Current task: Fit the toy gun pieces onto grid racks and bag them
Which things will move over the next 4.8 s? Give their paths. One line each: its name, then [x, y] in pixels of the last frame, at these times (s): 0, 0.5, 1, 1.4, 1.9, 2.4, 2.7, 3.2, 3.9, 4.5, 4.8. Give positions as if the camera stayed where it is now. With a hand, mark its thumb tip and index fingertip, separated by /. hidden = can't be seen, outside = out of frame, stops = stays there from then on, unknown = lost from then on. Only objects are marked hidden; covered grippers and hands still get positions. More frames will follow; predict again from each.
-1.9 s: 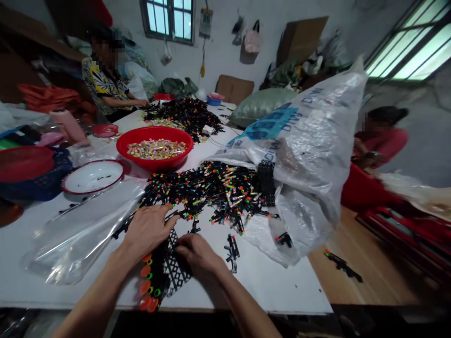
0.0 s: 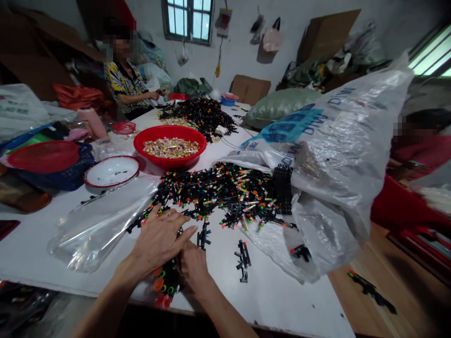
black grid rack with toy guns: [168, 274] [170, 270] [169, 270] [164, 276] [161, 268] [169, 267] [168, 270] [162, 273] [165, 266] [165, 262] [161, 251]
small black toy gun: [204, 235] [204, 235] [204, 235] [204, 235] [204, 235] [204, 235] [204, 235] [186, 257] hidden hidden hidden
small black toy gun: hidden hidden hidden hidden hidden hidden hidden [211, 253] [201, 264] [184, 267] hidden
left hand: [193, 228]/[191, 223] [186, 223]/[187, 221] [185, 223]/[186, 217] [192, 231]/[189, 231] [189, 230]/[188, 223] [184, 227]/[186, 224] [184, 228]/[185, 225] [183, 237]/[185, 235] [185, 239]/[185, 231] [183, 239]/[185, 232] [187, 242]/[184, 228]
right hand: [178, 259]/[175, 253] [216, 204]/[211, 203] [220, 241]/[221, 232] unknown

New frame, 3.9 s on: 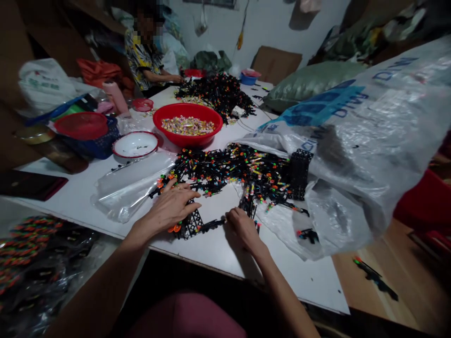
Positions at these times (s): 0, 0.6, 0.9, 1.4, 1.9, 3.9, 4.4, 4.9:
black grid rack with toy guns: [183, 222] [183, 220] [179, 211] [184, 218] [181, 218] [183, 226] [191, 204] [184, 234]
small black toy gun: [214, 224] [200, 224] hidden hidden hidden hidden hidden hidden
small black toy gun: hidden hidden hidden [232, 206] [204, 234] hidden hidden hidden
left hand: [200, 203]/[200, 197] [199, 202]/[201, 198] [203, 205]/[199, 195] [196, 203]/[199, 198] [197, 203]/[199, 197] [208, 180]/[201, 168] [194, 183]/[203, 177] [195, 183]/[202, 179]
right hand: [230, 219]/[226, 218] [192, 224]/[194, 224] [188, 226]/[189, 219] [242, 199]/[238, 200] [192, 231]/[193, 230] [194, 199]/[192, 197] [235, 180]/[227, 178] [200, 202]/[199, 203]

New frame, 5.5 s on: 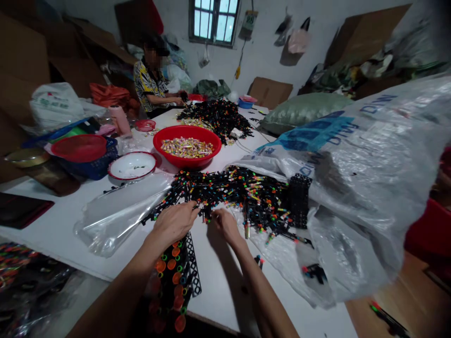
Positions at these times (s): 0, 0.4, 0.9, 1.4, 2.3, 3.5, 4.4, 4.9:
small black toy gun: [208, 215] [209, 227] [205, 230] [213, 240] hidden hidden hidden hidden
small black toy gun: hidden hidden hidden hidden [224, 228] [197, 243] hidden hidden
left hand: [198, 209]/[196, 206] [197, 209]/[194, 208] [195, 209]/[193, 210] [193, 215]/[194, 212] [194, 213]/[192, 206] [190, 220]/[192, 212] [183, 223]/[191, 213] [193, 226]/[186, 227]
right hand: [211, 219]/[205, 217] [218, 226]/[209, 216] [229, 209]/[226, 207] [193, 241]/[193, 238] [221, 228]/[220, 228] [184, 241]/[186, 239] unknown

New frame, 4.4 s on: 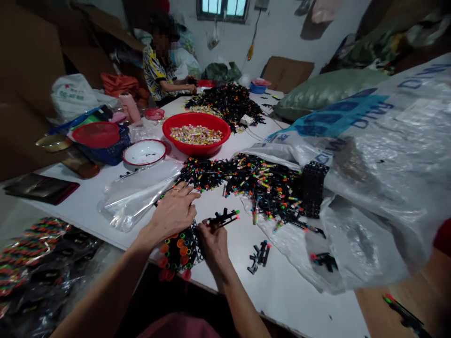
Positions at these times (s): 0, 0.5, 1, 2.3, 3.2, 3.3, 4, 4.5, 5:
black grid rack with toy guns: [180, 248] [179, 247] [192, 213] [172, 252] [168, 246] [168, 248] [168, 247] [166, 251] [163, 244]
small black toy gun: hidden hidden hidden hidden hidden hidden [216, 219] [221, 237] hidden
left hand: [192, 203]/[199, 195] [202, 206]/[195, 207] [202, 213]/[198, 211] [197, 215]/[197, 210] [193, 215]/[188, 216] [193, 215]/[189, 216] [190, 214]/[187, 222] [192, 215]/[188, 222] [196, 221]/[192, 217]

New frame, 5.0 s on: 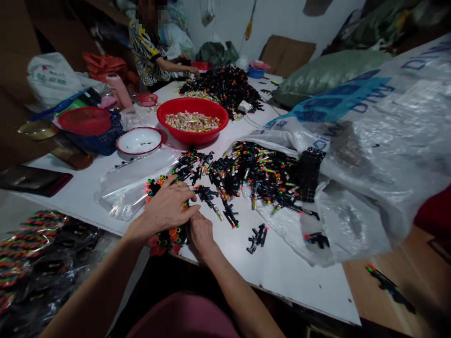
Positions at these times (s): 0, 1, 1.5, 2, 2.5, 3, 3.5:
black grid rack with toy guns: [168, 231] [168, 231] [168, 229] [168, 225] stops
small black toy gun: [230, 213] [230, 213] [230, 213] [223, 225] hidden hidden hidden
small black toy gun: [207, 197] [207, 197] [207, 197] [207, 197] [207, 197] [205, 198] [195, 211]
left hand: [200, 208]/[196, 205] [203, 209]/[197, 202] [198, 205]/[196, 199] [198, 209]/[197, 213] [200, 213]/[195, 214] [199, 214]/[192, 216] [202, 215]/[192, 217]
right hand: [192, 222]/[191, 217] [194, 229]/[192, 221] [225, 194]/[225, 192] [200, 229]/[197, 222] [205, 215]/[202, 212] [211, 225]/[207, 224] [202, 230]/[206, 216]

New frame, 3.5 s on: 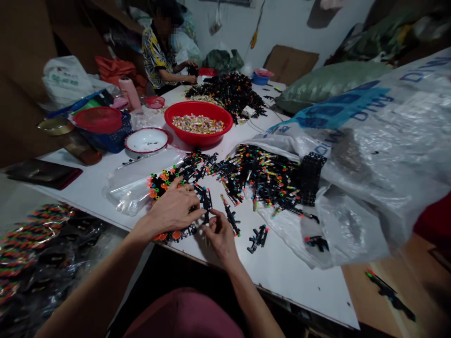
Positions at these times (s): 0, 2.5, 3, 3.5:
black grid rack with toy guns: [171, 218] [211, 205] stops
clear plastic bag: hidden [149, 178] [146, 181] [118, 137]
left hand: [206, 211]/[197, 212] [162, 174]/[160, 173] [158, 163]/[153, 166] [111, 70]/[113, 86]

